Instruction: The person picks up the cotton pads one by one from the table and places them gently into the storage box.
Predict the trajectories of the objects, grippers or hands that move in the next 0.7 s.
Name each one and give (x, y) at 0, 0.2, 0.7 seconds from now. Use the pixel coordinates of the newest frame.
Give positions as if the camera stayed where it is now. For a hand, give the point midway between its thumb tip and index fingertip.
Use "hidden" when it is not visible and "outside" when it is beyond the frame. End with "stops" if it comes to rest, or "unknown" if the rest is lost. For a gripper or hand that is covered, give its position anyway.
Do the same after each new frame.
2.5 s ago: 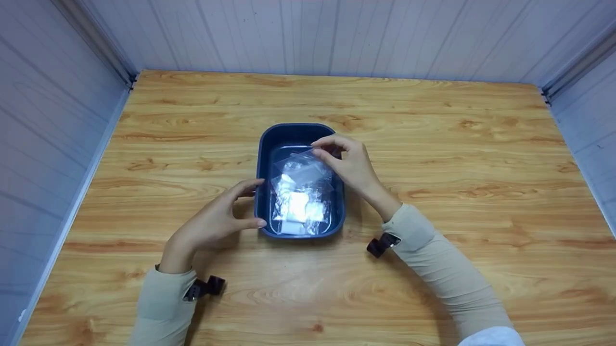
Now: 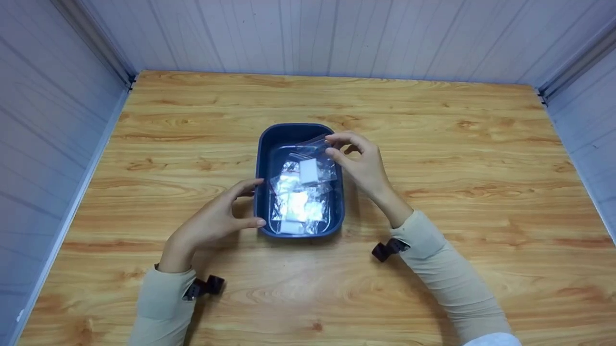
right hand: (324, 143) (328, 147) (343, 157)

